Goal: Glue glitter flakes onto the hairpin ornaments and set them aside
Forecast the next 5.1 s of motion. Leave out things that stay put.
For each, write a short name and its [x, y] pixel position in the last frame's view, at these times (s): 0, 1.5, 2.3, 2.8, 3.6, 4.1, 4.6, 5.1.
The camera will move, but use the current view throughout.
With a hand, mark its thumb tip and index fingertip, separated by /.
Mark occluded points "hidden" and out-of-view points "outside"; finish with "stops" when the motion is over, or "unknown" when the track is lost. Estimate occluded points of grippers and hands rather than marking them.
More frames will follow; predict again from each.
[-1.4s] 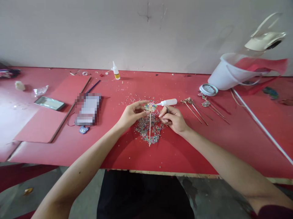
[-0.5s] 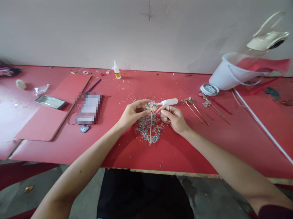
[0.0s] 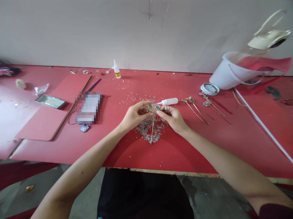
gold hairpin with colorful glitter fan head: [153, 119] [154, 119] [154, 119] [154, 119] [153, 119] [153, 119] [154, 121] [159, 129]
left hand: [153, 115]/[154, 103] [153, 114]/[154, 103] [153, 115]/[154, 103] [153, 115]/[154, 103] [152, 113]/[152, 101] [153, 114]/[153, 102] [153, 116]/[153, 103] [139, 111]/[139, 112]
right hand: [157, 111]/[161, 115] [156, 113]/[159, 115] [158, 111]/[161, 115] [157, 113]/[159, 115] [157, 111]/[160, 115] [161, 107]/[163, 112] [161, 108]/[163, 113] [166, 115]/[169, 117]

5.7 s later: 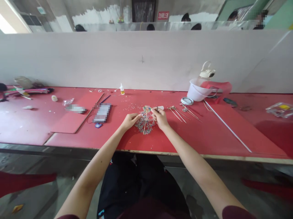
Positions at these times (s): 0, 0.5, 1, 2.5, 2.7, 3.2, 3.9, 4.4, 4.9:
left hand: [141, 115]/[142, 119] [145, 120]/[144, 122] stops

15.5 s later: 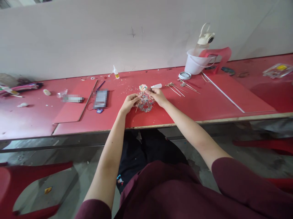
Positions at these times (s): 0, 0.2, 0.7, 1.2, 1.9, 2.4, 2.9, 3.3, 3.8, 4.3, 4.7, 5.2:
gold hairpin with colorful glitter fan head: [140, 97] [140, 98] [141, 99] [141, 100] [142, 100] [142, 100] [145, 101] [145, 100] [145, 99] [144, 100] [143, 99] [154, 93]
left hand: [142, 96]/[142, 99] [142, 97]/[142, 99] [143, 97]/[141, 100] [143, 99]/[142, 102] [143, 99]/[143, 105] [143, 101]/[144, 105] [146, 107]/[146, 109] [146, 108]/[145, 110] [145, 108]/[145, 110] [145, 107]/[144, 110] [144, 103]/[143, 108] [140, 99]/[140, 106]
right hand: [146, 90]/[150, 94] [143, 94]/[145, 97] [142, 94]/[144, 98] [141, 96]/[143, 98] [142, 96]/[145, 100] [143, 97]/[147, 101] [144, 98]/[148, 101] [144, 99]/[147, 101] [143, 99]/[146, 102] [143, 100]/[146, 103] [143, 97]/[147, 101] [153, 92]/[157, 95]

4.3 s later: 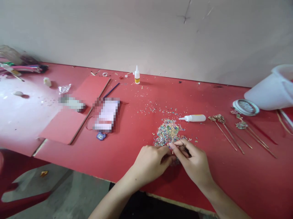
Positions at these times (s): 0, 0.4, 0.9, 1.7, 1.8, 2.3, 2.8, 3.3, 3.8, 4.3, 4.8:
gold hairpin with colorful glitter fan head: [173, 144] [174, 148] [197, 144] [250, 133] [247, 134] [247, 135] [246, 134] [246, 134] [246, 134] [246, 134] hidden
left hand: [171, 157]/[168, 159] [172, 151]/[167, 156] [168, 144]/[162, 151] [159, 121]/[158, 122] [158, 121]/[157, 121] [156, 124]/[153, 129] [160, 129]/[156, 132] [151, 133]/[165, 121] [156, 134]/[167, 121] [153, 136]/[167, 122] [185, 188]/[185, 180]
right hand: [171, 145]/[175, 152] [174, 144]/[179, 152] [195, 138]/[197, 144] [243, 129]/[243, 129] [243, 129]/[243, 129] [243, 129]/[244, 129] [232, 130]/[228, 127] [229, 130]/[225, 129] [229, 129]/[225, 128] [233, 128]/[231, 124] [230, 127]/[228, 127]

